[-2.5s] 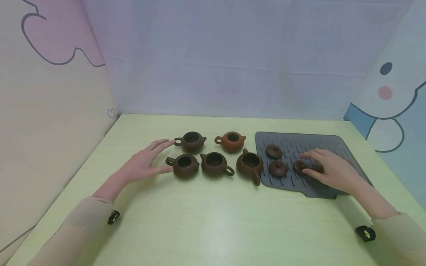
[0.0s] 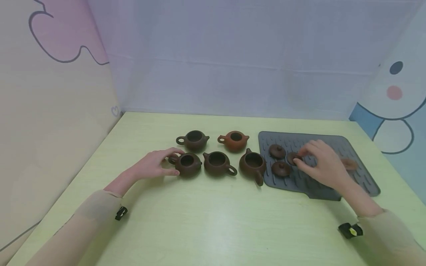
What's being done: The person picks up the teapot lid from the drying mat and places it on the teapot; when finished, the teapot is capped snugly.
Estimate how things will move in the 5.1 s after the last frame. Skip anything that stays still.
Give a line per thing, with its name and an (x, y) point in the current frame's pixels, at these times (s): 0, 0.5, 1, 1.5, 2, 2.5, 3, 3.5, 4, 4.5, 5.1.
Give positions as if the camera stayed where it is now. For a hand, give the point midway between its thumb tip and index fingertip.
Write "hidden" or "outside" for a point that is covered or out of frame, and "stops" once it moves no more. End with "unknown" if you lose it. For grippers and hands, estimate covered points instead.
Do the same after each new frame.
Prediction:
dark brown teapot lid: (295, 159) (281, 154) (260, 153) (235, 153) (215, 153) (201, 154) (190, 156) (188, 159) stops
right hand: (296, 159) (282, 154) (262, 153) (236, 153) (217, 153) (202, 154) (190, 154) (186, 156) (186, 158) (186, 158) (191, 155)

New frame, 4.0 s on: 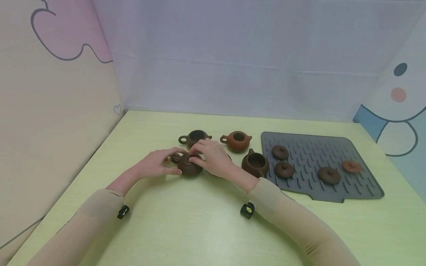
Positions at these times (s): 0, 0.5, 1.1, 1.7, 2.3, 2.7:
left hand: (184, 163) (184, 162) (183, 161) (186, 157) (197, 157) (203, 157)
right hand: (189, 158) (188, 157) (194, 155) (214, 151) (234, 149) (249, 147)

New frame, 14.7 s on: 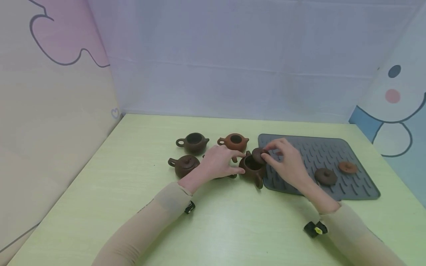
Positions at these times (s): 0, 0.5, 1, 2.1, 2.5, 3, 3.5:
dark brown teapot lid: (260, 155) (254, 159) stops
left hand: (244, 164) (244, 164) (243, 164) (242, 163) (232, 156) (218, 149) (203, 142)
right hand: (263, 153) (256, 156) (254, 159) stops

